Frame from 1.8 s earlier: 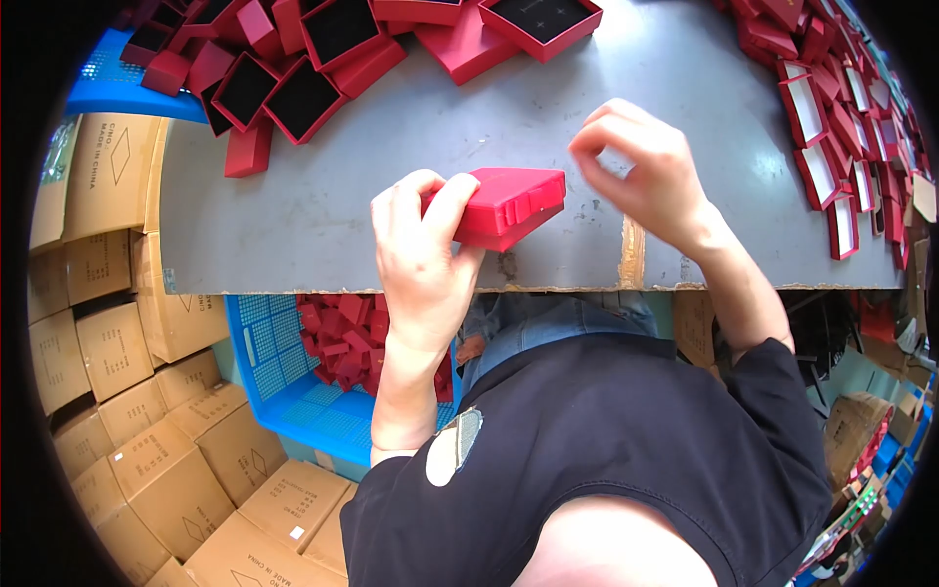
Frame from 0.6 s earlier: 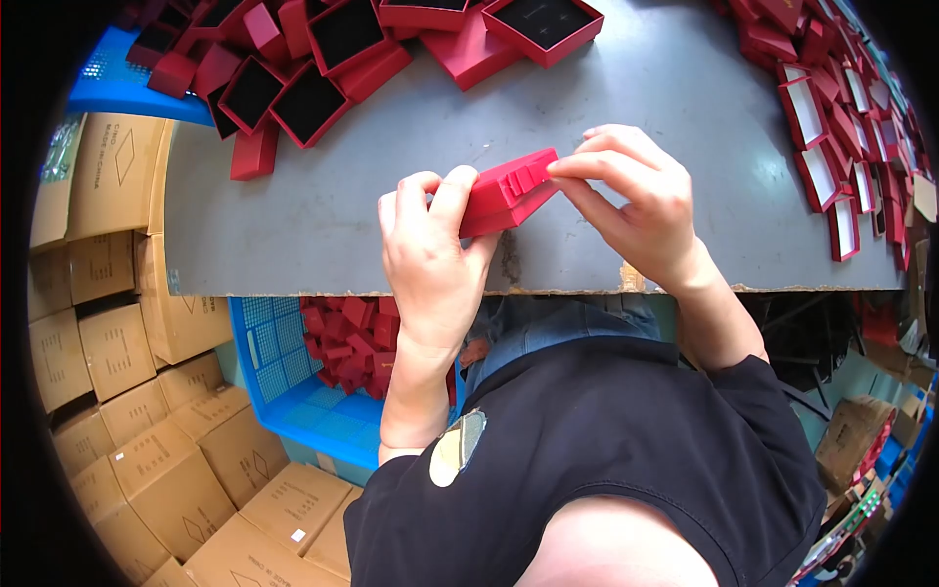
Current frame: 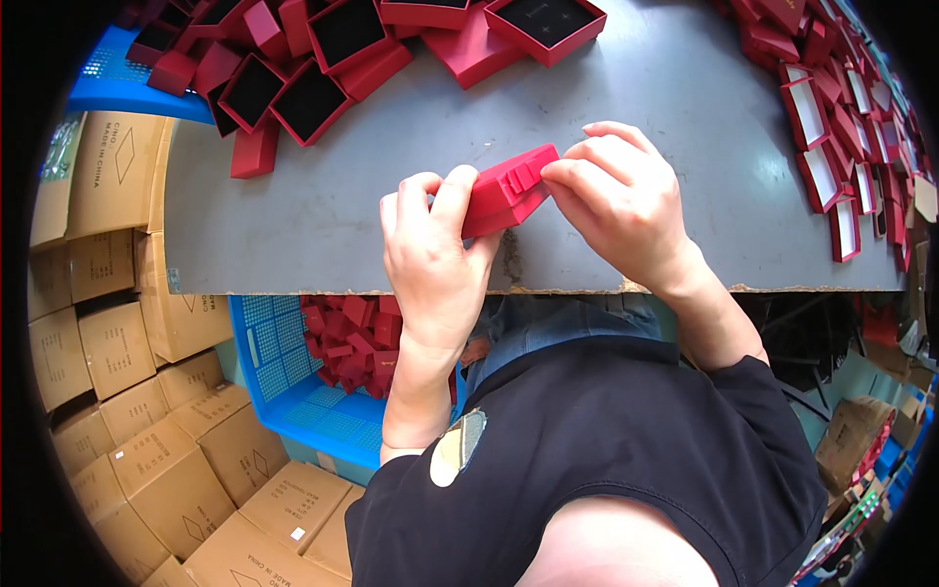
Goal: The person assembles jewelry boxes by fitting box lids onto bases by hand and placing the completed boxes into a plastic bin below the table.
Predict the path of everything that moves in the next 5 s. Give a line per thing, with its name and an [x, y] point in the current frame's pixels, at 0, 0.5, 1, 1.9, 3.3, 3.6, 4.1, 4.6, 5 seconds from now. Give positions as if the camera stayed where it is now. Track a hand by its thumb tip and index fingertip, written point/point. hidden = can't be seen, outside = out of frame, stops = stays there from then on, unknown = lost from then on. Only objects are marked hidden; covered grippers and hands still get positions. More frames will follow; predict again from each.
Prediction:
closed red jewelry box with ribbon bow: [506, 191] [505, 190] [500, 188] [509, 216] [581, 238] [580, 236] [577, 232] [581, 234] [574, 229]
left hand: [491, 219]/[474, 175] [492, 218]/[475, 173] [490, 218]/[461, 177] [523, 320]/[456, 180] [593, 250]/[586, 191] [580, 248]/[582, 196] stops
right hand: [555, 176]/[554, 171] [561, 176]/[564, 174] [588, 162]/[591, 158] [564, 202]/[548, 199] [621, 238]/[621, 231] [615, 236]/[615, 228] [613, 231]/[613, 224] stops

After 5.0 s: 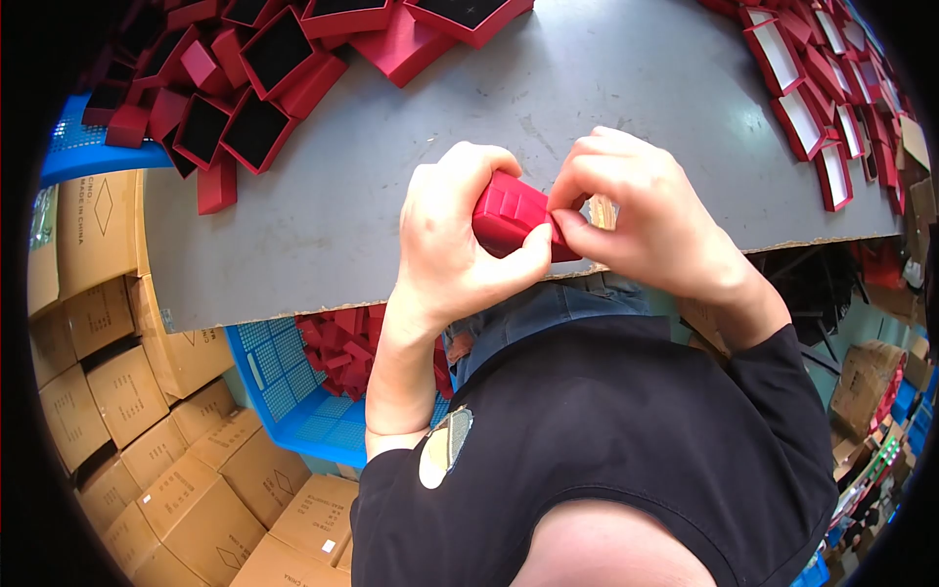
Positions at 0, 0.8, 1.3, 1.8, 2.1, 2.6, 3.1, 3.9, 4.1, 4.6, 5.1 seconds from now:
closed red jewelry box with ribbon bow: [518, 217] [468, 250] [453, 233] [455, 225] [457, 225] [421, 225] [347, 240] [329, 264] [347, 267] [325, 329] [346, 396]
left hand: [535, 233]/[514, 177] [464, 267]/[454, 199] [447, 243]/[437, 189] [446, 229]/[435, 181] [446, 225]/[436, 179] [403, 222]/[395, 174] [314, 234]/[314, 195] [283, 257]/[289, 231] [290, 266]/[300, 233] [281, 317]/[285, 284] [345, 378]/[335, 363]
right hand: [564, 211]/[568, 204] [586, 165]/[585, 156] [535, 250]/[516, 235] [519, 255]/[517, 240] [538, 237]/[540, 228] [725, 232]/[723, 223] [717, 334]/[716, 325] [648, 316]/[667, 250] [718, 365]/[722, 335] [696, 305]/[706, 307] [650, 140]/[625, 124]

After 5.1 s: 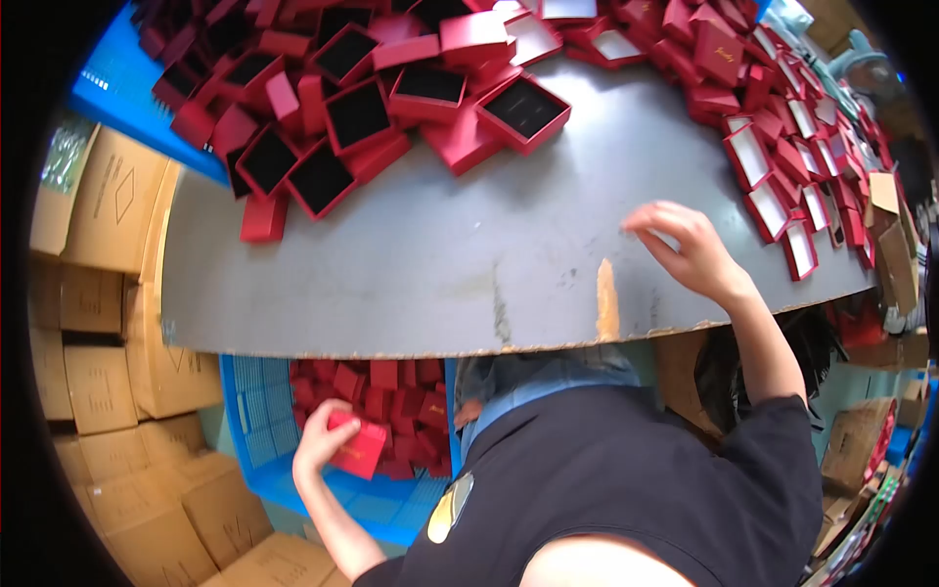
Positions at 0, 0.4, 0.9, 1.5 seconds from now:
red box lid with white interior: hidden [748, 133] [635, 208] [654, 197]
red box base with black foam insert: [522, 112] [522, 112] [522, 112] [546, 135]
left hand: [357, 426]/[347, 411] [353, 427]/[343, 407] [440, 381]/[429, 358] [530, 180]/[527, 98]
right hand: [646, 235]/[629, 224] [719, 114]/[734, 106] [609, 247]/[614, 170] [675, 243]/[669, 159]

